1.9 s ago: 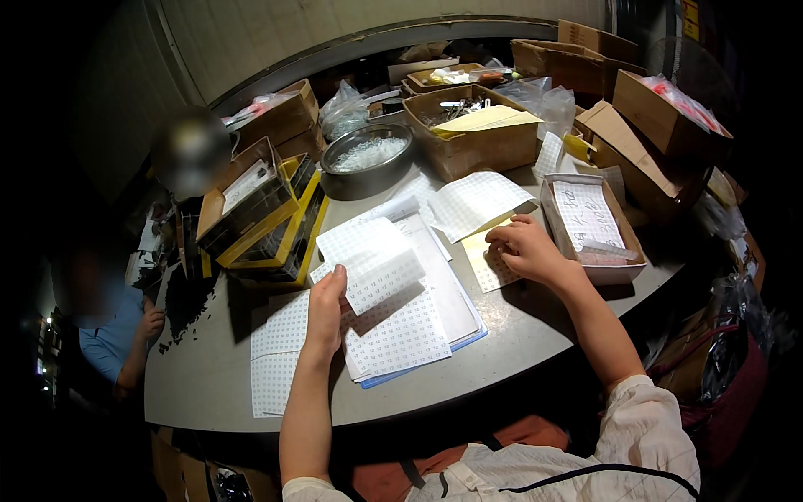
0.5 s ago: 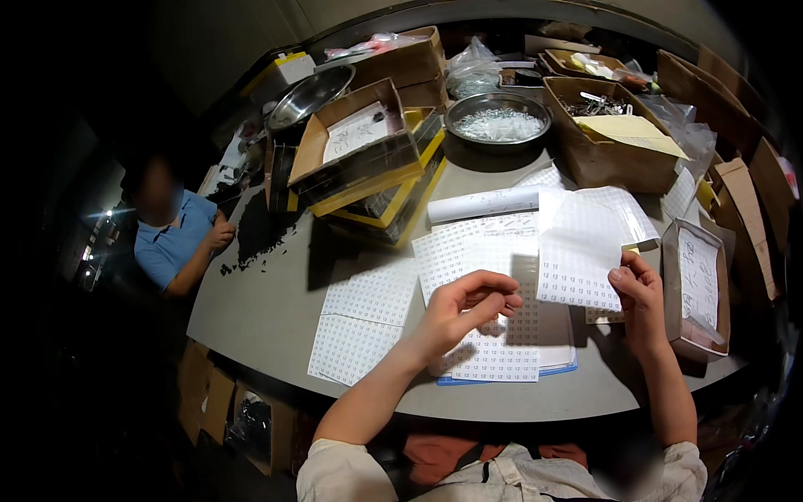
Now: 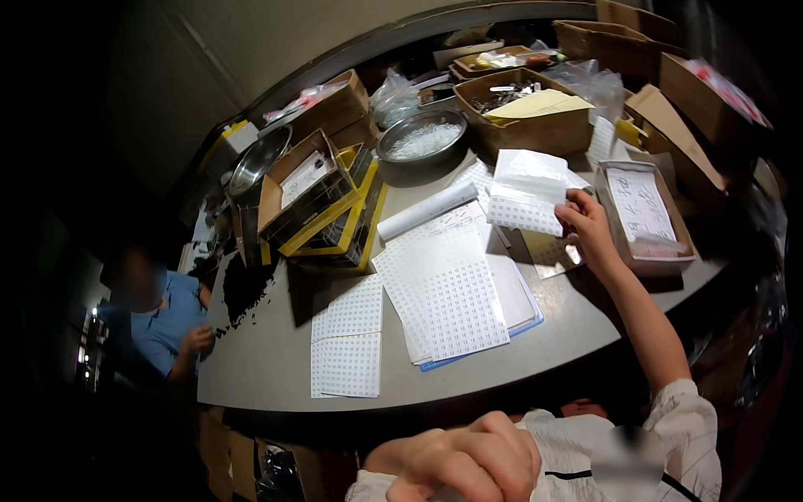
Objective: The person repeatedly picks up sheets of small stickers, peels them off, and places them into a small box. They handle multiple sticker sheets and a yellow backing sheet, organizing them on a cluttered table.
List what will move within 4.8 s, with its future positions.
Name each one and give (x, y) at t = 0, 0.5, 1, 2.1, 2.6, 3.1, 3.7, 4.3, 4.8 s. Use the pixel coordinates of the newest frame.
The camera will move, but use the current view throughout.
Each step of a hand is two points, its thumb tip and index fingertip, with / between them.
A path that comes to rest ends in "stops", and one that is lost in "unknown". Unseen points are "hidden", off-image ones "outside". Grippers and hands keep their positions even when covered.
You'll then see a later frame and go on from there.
white sticker sheet printed with 12s: hidden hidden hidden hidden hidden hidden (359, 322) (361, 267) (422, 229)
creased white sticker sheet with blue print: (348, 336) (348, 336) (348, 336) (348, 336) (348, 354) (344, 357) (336, 364) (353, 364) (353, 357)
left hand: outside outside outside (390, 334)/(335, 308) (383, 365)/(335, 331) (385, 352)/(332, 330) (385, 361)/(327, 333) (380, 374)/(324, 333) (353, 390)/(333, 327)
right hand: (561, 208)/(560, 198) (565, 202)/(565, 190) (566, 205)/(568, 190) (510, 263)/(489, 250) (406, 302)/(393, 283) (402, 301)/(393, 278) (376, 315)/(381, 307) (395, 216)/(398, 215) (432, 154)/(431, 155)

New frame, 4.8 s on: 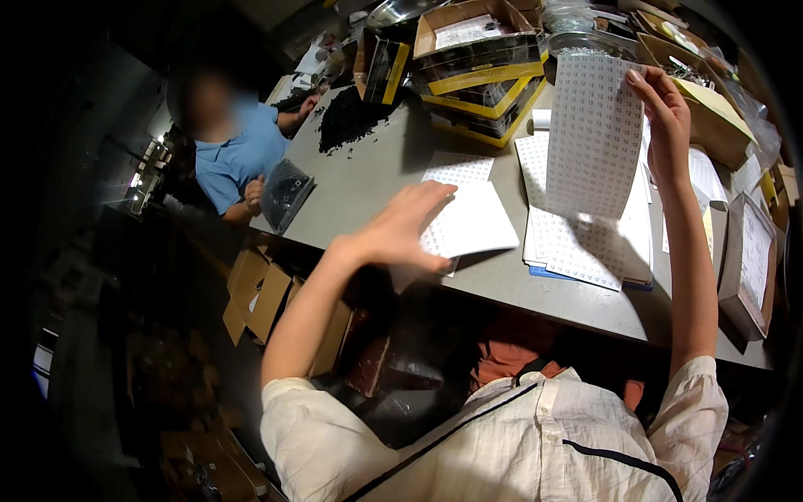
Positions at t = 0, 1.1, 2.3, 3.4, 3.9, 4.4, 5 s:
white sticker sheet printed with 12s: (593, 136) (648, 116) (603, 141) (613, 270) (599, 269) (596, 264) (597, 258)
creased white sticker sheet with blue print: (462, 226) (473, 210) (450, 219) stops
left hand: (442, 261)/(450, 187) (439, 218)/(458, 205) (589, 157)/(589, 139) (607, 197)/(619, 216) (608, 208)/(611, 214) (598, 199)/(594, 194) (596, 193)/(591, 194)
right hand: (636, 75)/(630, 76) (694, 67)/(684, 60) (643, 115)/(627, 90) (626, 231)/(616, 187) (623, 232)/(611, 207) (630, 223)/(618, 202) (626, 212)/(627, 208)

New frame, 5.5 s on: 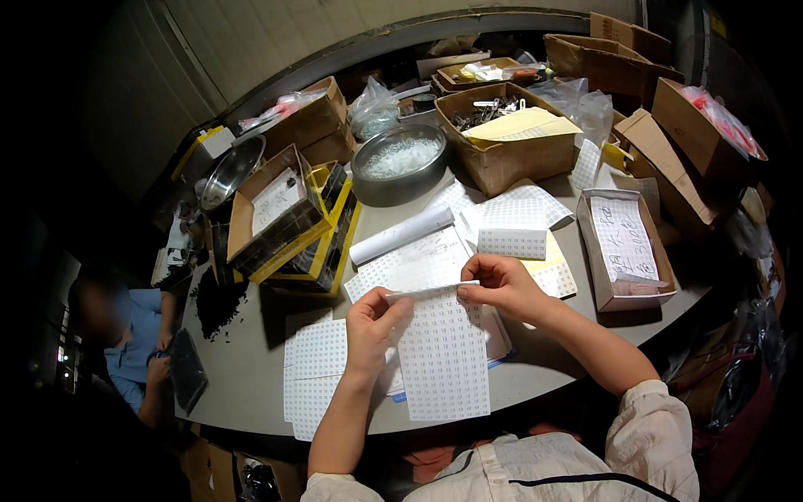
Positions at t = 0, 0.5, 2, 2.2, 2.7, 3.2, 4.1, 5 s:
white sticker sheet printed with 12s: (443, 354) (444, 352) (441, 353) (443, 353) (441, 353) (445, 360) (414, 315) (411, 301)
left hand: (407, 301)/(404, 306) (406, 302)/(403, 304) (410, 295)/(411, 301) (411, 298)/(413, 300) (413, 295)/(418, 301) (428, 302)/(432, 307) (364, 278)/(376, 273) (366, 268)/(376, 254)
right hand: (462, 293)/(466, 287) (472, 287)/(476, 282) (468, 291)/(477, 285) (467, 290)/(475, 286) (464, 293)/(471, 290) (437, 239)/(441, 246) (374, 196)/(374, 190) (392, 168)/(391, 168)

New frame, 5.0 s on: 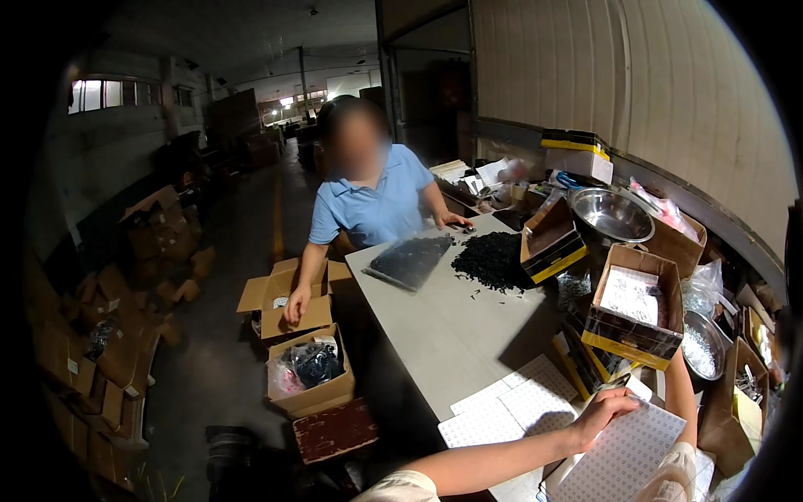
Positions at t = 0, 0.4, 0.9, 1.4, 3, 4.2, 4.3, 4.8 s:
white sticker sheet printed with 12s: (621, 454) (625, 451) (643, 455) (609, 472) (606, 465) (602, 468) (601, 468) (576, 457)
red and black utility knife: hidden hidden (738, 307) (570, 334) (492, 342) stops
black and yellow box with handwritten note: (634, 304) (634, 304) (634, 304) (634, 304) (680, 285) (664, 298) (655, 288) (655, 288)
left hand: (634, 405)/(644, 403) (632, 400)/(640, 400) (651, 399)/(651, 403) (636, 418)/(636, 423) (630, 406)/(632, 400) (627, 403)/(621, 388) (627, 402)/(621, 388) (605, 386)/(602, 373)
right hand: (673, 341)/(670, 340) (675, 331)/(671, 330) (734, 311)/(730, 304) (633, 341)/(618, 331) (674, 331)/(690, 322) (598, 342)/(611, 329) (596, 343)/(611, 335) (560, 319)/(566, 311)

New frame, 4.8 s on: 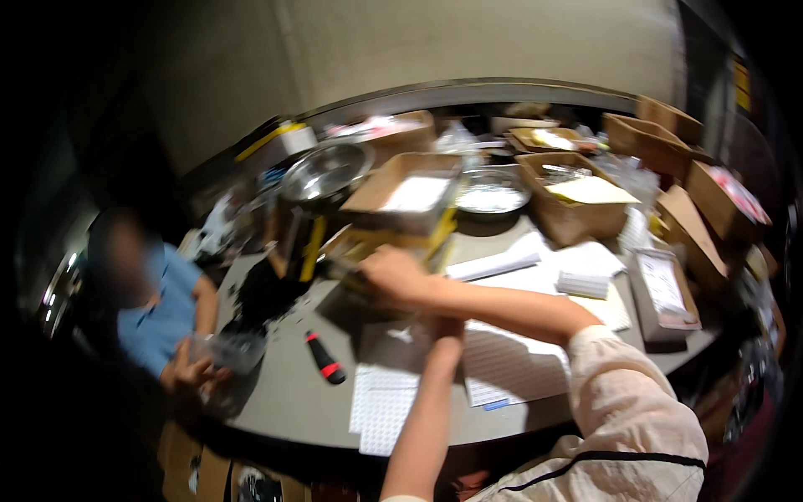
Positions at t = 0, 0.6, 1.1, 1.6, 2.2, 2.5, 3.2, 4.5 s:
white sticker sheet printed with 12s: (499, 351) (513, 324) (500, 351) (492, 352) (492, 353) (497, 355) (510, 359) (526, 343)
white box with handwritten note: (662, 292) (662, 292) (662, 292) (662, 292) (662, 292) (662, 292) (674, 304) (438, 168)
left hand: (462, 291)/(451, 286) (471, 297)/(463, 295) (464, 297)/(461, 294) (460, 301)/(450, 289) (461, 301)/(459, 291) (466, 300)/(454, 285) (484, 304)/(481, 301) (509, 294)/(499, 291)
right hand: (377, 284)/(376, 275) (528, 402)/(498, 387) (736, 438)/(713, 443) unknown

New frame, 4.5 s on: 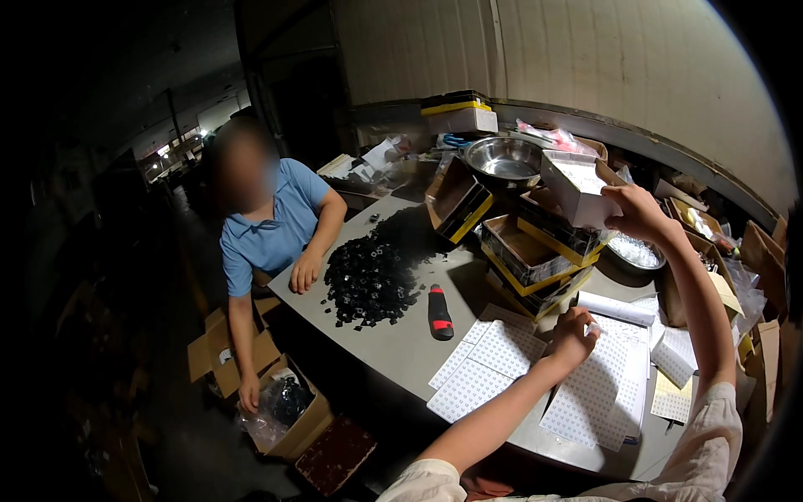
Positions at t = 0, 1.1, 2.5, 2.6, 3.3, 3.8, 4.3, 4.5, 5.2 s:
black and yellow box with handwritten note: (561, 223) (561, 223) (573, 214) (575, 214) (433, 224) (385, 267) (508, 162) (543, 174) (554, 187)
white box with handwritten note: (581, 187) (664, 283) (676, 300) (678, 298) (622, 229) (540, 218) (544, 222) (546, 235) (546, 235)
left hand: (596, 331)/(588, 324) (581, 315)/(587, 310) (579, 241)/(561, 226) (575, 237)/(559, 223) (382, 283)/(367, 279) (334, 329)/(321, 329) (458, 197)/(444, 192) (502, 192)/(490, 184) (500, 197)/(484, 177)
right hand: (612, 224)/(611, 206) (673, 352)/(675, 341) (685, 372)/(681, 358) (685, 371)/(682, 358) (645, 287)/(645, 280) (563, 251)/(550, 240) (578, 272)/(572, 246) (605, 314)/(601, 302) (643, 347)/(642, 333)

